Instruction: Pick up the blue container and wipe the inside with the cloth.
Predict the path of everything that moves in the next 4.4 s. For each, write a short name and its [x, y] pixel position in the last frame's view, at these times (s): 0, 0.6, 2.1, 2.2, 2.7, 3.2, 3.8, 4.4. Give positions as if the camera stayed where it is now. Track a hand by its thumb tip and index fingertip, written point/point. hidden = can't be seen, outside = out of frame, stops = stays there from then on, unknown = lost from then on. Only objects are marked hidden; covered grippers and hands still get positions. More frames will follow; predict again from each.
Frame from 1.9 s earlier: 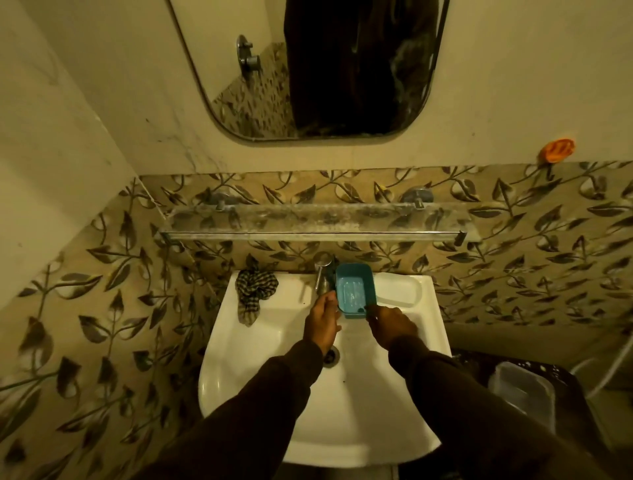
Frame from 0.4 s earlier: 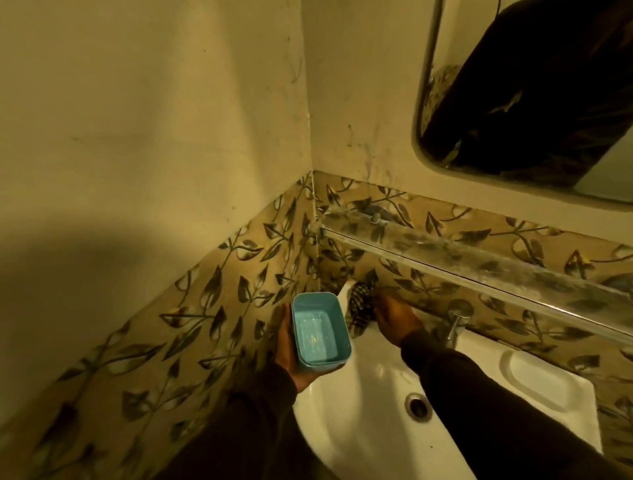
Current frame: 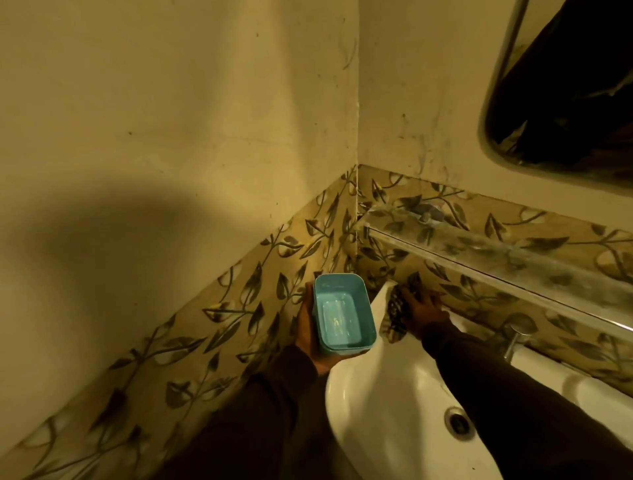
blue plastic container: [357, 326] [352, 311] [608, 310] [605, 303] outside outside outside outside
checkered cloth: [399, 310] [406, 308] outside outside outside outside outside outside
right hand: [398, 317]/[403, 287] [402, 309]/[410, 289] outside/[629, 258] outside/[618, 265] outside outside outside outside

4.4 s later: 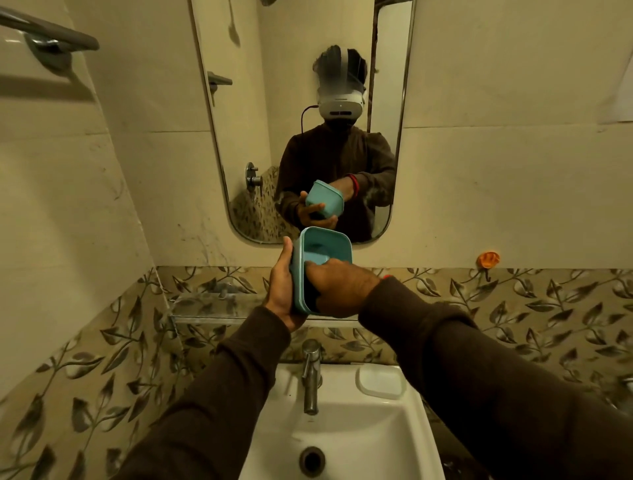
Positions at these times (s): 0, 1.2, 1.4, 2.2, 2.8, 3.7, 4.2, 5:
blue plastic container: [322, 265] [312, 302] [305, 298] [310, 295] [316, 285] [310, 291] [311, 293] [315, 301]
checkered cloth: [312, 294] [299, 319] [293, 309] [295, 295] [316, 295] [302, 262] [300, 305] [319, 322]
left hand: [288, 239]/[330, 248] [283, 276]/[324, 284] [278, 276]/[320, 282] [289, 275]/[328, 282] [283, 255]/[325, 260] [281, 261]/[321, 260] [284, 271]/[326, 277] [283, 276]/[324, 283]
right hand: [311, 296]/[305, 276] [299, 317]/[292, 306] [291, 306]/[283, 283] [300, 292]/[292, 276] [314, 284]/[305, 251] [301, 253]/[307, 241] [303, 290]/[290, 284] [315, 315]/[316, 301]

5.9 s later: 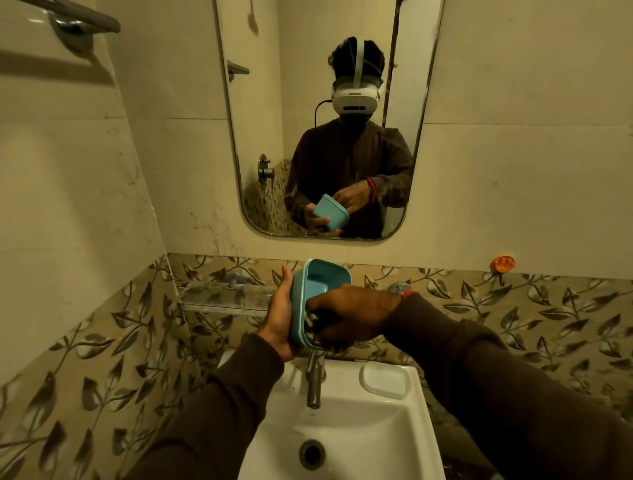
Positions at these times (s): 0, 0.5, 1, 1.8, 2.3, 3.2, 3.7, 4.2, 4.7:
blue plastic container: [320, 297] [332, 319] [327, 300] [320, 302] [328, 291] [328, 278] [324, 313] [334, 302] [327, 320]
checkered cloth: [321, 329] [337, 321] [335, 314] [333, 309] [312, 287] [324, 300] [330, 335] [323, 319] [339, 335]
left hand: [287, 267]/[333, 283] [303, 278]/[340, 293] [300, 262]/[338, 276] [302, 259]/[339, 278] [294, 286]/[329, 279] [302, 278]/[333, 276] [304, 264]/[342, 297] [314, 282]/[334, 279] [312, 296]/[341, 303]
right hand: [316, 334]/[305, 323] [334, 317]/[320, 301] [326, 306]/[326, 286] [322, 334]/[307, 310] [311, 287]/[307, 269] [321, 297]/[311, 279] [329, 344]/[310, 323] [330, 316]/[308, 299] [345, 335]/[327, 322]

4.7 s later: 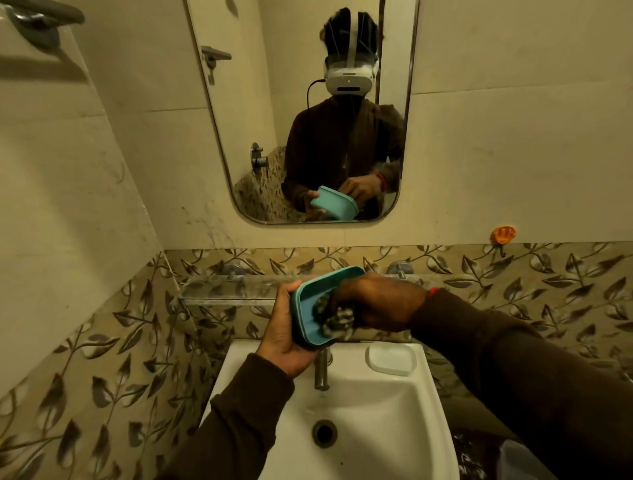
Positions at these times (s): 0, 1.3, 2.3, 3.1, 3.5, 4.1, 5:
blue plastic container: [324, 304] [327, 293] [332, 301] [328, 290] [337, 316] [335, 306] [301, 294]
checkered cloth: [337, 318] [322, 296] [331, 317] [339, 267] [325, 299] [347, 296] [366, 302]
left hand: [307, 281]/[338, 287] [302, 282]/[329, 276] [306, 283]/[336, 287] [306, 274]/[340, 279] [322, 278]/[356, 288] [317, 278]/[347, 285] [274, 279]/[309, 292]
right hand: [343, 317]/[324, 306] [335, 295]/[323, 283] [330, 326]/[313, 302] [345, 271]/[350, 254] [330, 297]/[323, 291] [351, 291]/[341, 274] [361, 279]/[343, 254]

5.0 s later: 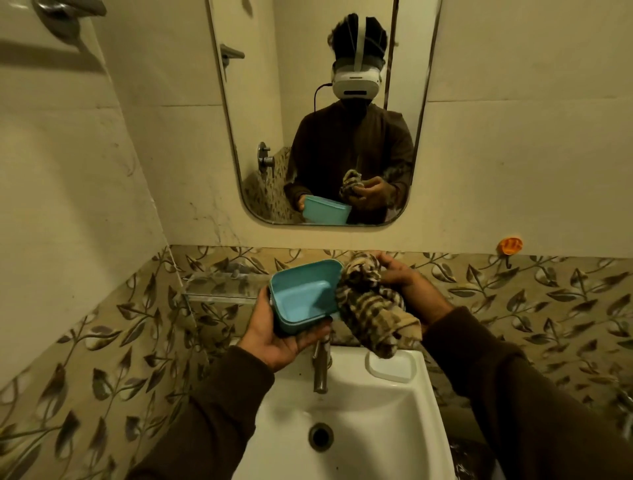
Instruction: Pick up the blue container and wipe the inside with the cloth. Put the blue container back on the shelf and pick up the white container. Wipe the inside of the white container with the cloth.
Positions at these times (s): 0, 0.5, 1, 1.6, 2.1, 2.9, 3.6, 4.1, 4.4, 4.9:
blue plastic container: [307, 295] [301, 287] [285, 267] [267, 273] stops
checkered cloth: [374, 307] [370, 328] [331, 299] [308, 300] [334, 288] [404, 373] [414, 370] [393, 385] [355, 374] [307, 327]
small white container: [391, 365] [391, 365] [391, 365] [391, 365] [391, 365] [377, 359] [379, 359] [347, 358] [314, 337] [307, 337]
left hand: [281, 279]/[315, 294] [273, 268]/[305, 293] [241, 262]/[257, 262] [233, 267]/[241, 272] [251, 283]/[257, 283] [369, 361]/[367, 357] [366, 345]/[366, 345] [322, 331]/[360, 341] [292, 314]/[332, 321] [294, 305]/[329, 306]
right hand: [369, 284]/[352, 258] [335, 276]/[335, 286] [316, 258]/[321, 267] [286, 265]/[299, 275] [343, 245]/[336, 262] [402, 359]/[401, 351] [414, 353]/[412, 347] [389, 352]/[378, 349] [351, 333]/[344, 324] [301, 315]/[300, 296]

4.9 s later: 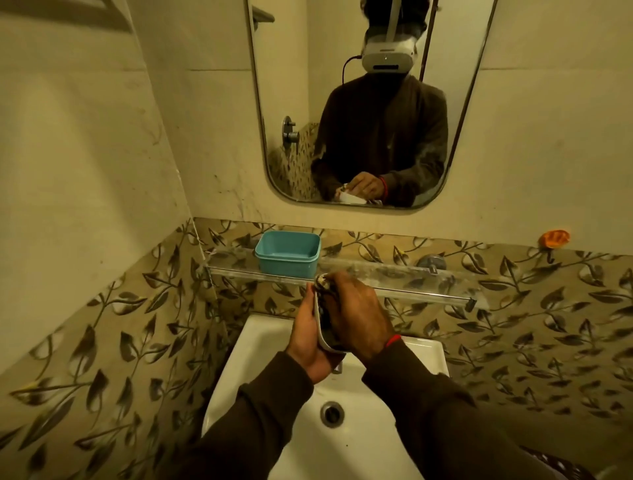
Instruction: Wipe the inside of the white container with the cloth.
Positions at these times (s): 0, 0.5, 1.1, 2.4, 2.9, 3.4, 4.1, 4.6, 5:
checkered cloth: [328, 309] [339, 305] [339, 303] [359, 305] [364, 323] [358, 303] [344, 341] [342, 328] [344, 325]
small white container: [327, 319] [344, 318] [343, 312] [357, 307] [346, 292] [348, 289] [335, 284] [332, 277] [334, 276]
left hand: [316, 286]/[351, 289] [326, 285]/[358, 289] [325, 277]/[360, 279] [333, 271]/[366, 273] [331, 264]/[357, 266] [336, 257]/[361, 261] [307, 263]/[337, 256] [307, 253]/[345, 261] [309, 253]/[351, 252]
right hand: [323, 296]/[323, 277] [339, 286]/[331, 273] [334, 280]/[335, 268] [355, 280]/[344, 270] [352, 295]/[343, 282] [355, 299]/[353, 257] [331, 311]/[325, 304] [332, 322]/[321, 286] [336, 289]/[332, 284]

